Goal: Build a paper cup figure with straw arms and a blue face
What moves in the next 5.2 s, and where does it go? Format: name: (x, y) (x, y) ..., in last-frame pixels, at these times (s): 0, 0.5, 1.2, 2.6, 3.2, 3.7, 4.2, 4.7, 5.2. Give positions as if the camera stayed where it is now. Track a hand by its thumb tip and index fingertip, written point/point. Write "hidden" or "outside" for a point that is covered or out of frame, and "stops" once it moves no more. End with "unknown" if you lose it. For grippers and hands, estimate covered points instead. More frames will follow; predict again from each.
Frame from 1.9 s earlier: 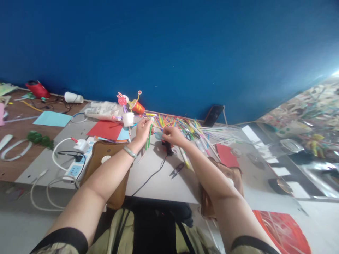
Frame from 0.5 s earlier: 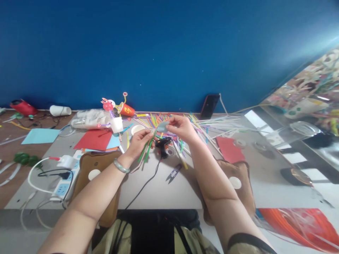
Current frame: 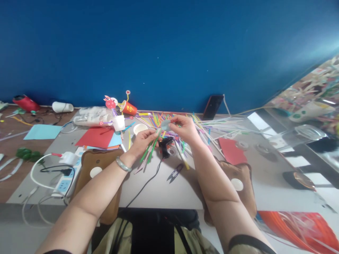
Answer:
green and pink straw bundle: (151, 147) (147, 143) (153, 144) (149, 148) (148, 144) (155, 148) (155, 148) (152, 143) (147, 137)
left hand: (159, 133)/(158, 136) (152, 125)/(157, 127) (157, 131)/(154, 132) (160, 131)/(162, 136) (153, 128)/(156, 132) (161, 135)/(160, 136) (163, 135)/(160, 138) (157, 130)/(154, 131) (151, 125)/(149, 124)
right hand: (169, 124)/(168, 124) (172, 121)/(173, 120) (173, 122)/(172, 121) (171, 123)/(169, 122) (173, 122)/(171, 121) (171, 124)/(169, 125) (168, 126)/(167, 127) (174, 122)/(172, 107) (176, 120)/(170, 120)

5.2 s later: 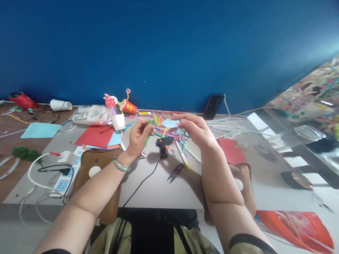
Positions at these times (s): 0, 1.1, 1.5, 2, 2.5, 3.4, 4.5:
green and pink straw bundle: (148, 137) (153, 143) (153, 144) (151, 146) (155, 150) stops
blue paper face with red horns: (170, 123) (175, 125) (176, 125) (174, 128) (170, 129) (167, 130) (163, 125)
left hand: (152, 124)/(150, 124) (161, 132)/(159, 131) (162, 132)/(161, 133) (164, 133)/(163, 137) (169, 138)/(168, 136) (167, 135)/(168, 137) (163, 135)/(163, 135)
right hand: (177, 120)/(171, 119) (180, 121)/(183, 126) (178, 125)/(182, 126) (175, 130)/(177, 128) (170, 129)/(176, 130) (167, 132)/(170, 129) (164, 129)/(169, 123)

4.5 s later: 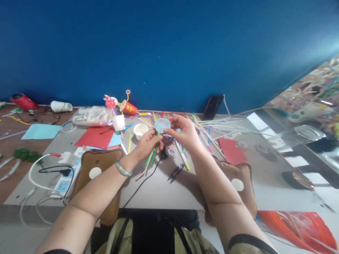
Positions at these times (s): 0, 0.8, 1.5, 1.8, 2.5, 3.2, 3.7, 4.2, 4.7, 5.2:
green and pink straw bundle: (153, 152) (151, 153) (152, 150) (150, 149) (149, 152) (149, 145) (148, 145) (138, 145) (140, 144) (141, 147)
blue paper face with red horns: (163, 126) (161, 126) (160, 125) (158, 124) (156, 124) (148, 118) (150, 118) (143, 115) (144, 115) (148, 118)
white marker pen: hidden hidden hidden hidden hidden (157, 146) (157, 143) (150, 150) (152, 148) (153, 149)
left hand: (163, 135)/(163, 135) (163, 130)/(161, 135) (162, 131)/(159, 135) (159, 129)/(155, 134) (159, 130)/(155, 136) (149, 125)/(151, 131) (150, 124)/(152, 130) (144, 122)/(143, 129) (144, 123)/(144, 126) (147, 125)/(148, 129)
right hand: (164, 129)/(169, 124) (163, 129)/(167, 124) (162, 129)/(167, 123) (174, 116)/(176, 112) (195, 138)/(197, 140) (156, 141)/(153, 147) (152, 146)/(160, 150) (149, 146)/(147, 153) (147, 148)/(151, 150) (151, 152)/(156, 151)

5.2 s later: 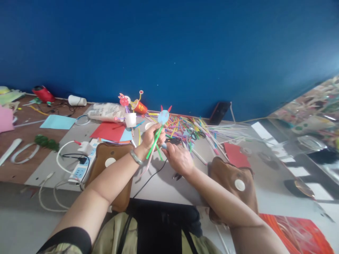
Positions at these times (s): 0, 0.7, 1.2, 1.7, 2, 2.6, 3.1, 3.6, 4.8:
green and pink straw bundle: (154, 143) (155, 144) (154, 143) (150, 138) (156, 143) (160, 142) (160, 143) (160, 143) (158, 133)
blue paper face with red horns: (163, 117) (166, 120) (164, 118) (156, 114) (164, 118) (167, 119) (166, 119) (166, 119) (178, 137)
white marker pen: (164, 146) (165, 148) (164, 147) (171, 147) (184, 145) (188, 132) (192, 121) (195, 124) hidden
white paper cup: (149, 127) (149, 127) (149, 127) (149, 127) (149, 127) (149, 127) (149, 127) (149, 127) (151, 118)
left hand: (162, 123)/(163, 127) (163, 125)/(165, 129) (161, 124)/(162, 128) (158, 118)/(159, 124) (163, 124)/(163, 128) (167, 125)/(169, 129) (168, 128)/(163, 132) (167, 128)/(163, 133) (168, 133)/(176, 128)
right hand: (163, 148)/(166, 149) (164, 151)/(167, 150) (165, 142)/(163, 152) (171, 151)/(173, 150) (181, 150)/(181, 146) unknown

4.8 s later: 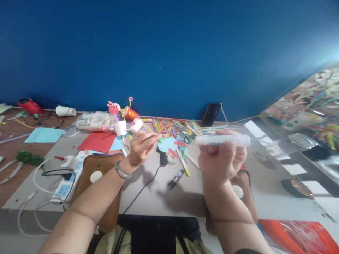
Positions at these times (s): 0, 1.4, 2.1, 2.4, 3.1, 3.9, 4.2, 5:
green and pink straw bundle: (144, 142) (152, 153) (152, 156) (151, 156) (151, 152) stops
blue paper face with red horns: (166, 145) (164, 177) stops
white marker pen: hidden (171, 142) (171, 143) (172, 142) (178, 132) (178, 131) (176, 132) (176, 133)
left hand: (154, 141)/(162, 136) (163, 140)/(161, 139) (164, 141)/(162, 141) (165, 142)/(162, 142) (162, 139)/(160, 137) (162, 139)/(159, 138) (161, 138)/(158, 137) (159, 137)/(157, 135)

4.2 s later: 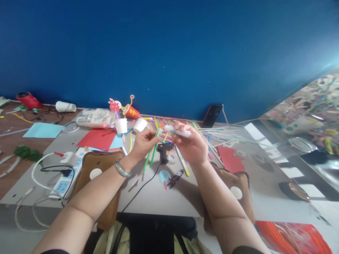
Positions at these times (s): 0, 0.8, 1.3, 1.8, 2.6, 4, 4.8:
white marker pen: (178, 131) (178, 133) (187, 134) (189, 130) (173, 143) (175, 143) (172, 144)
right hand: (185, 132)/(183, 131) (186, 134)/(186, 134) (193, 130)/(193, 132) (196, 126)/(190, 127) (168, 143)/(168, 143) (170, 142)/(170, 142) (166, 141)/(166, 141)

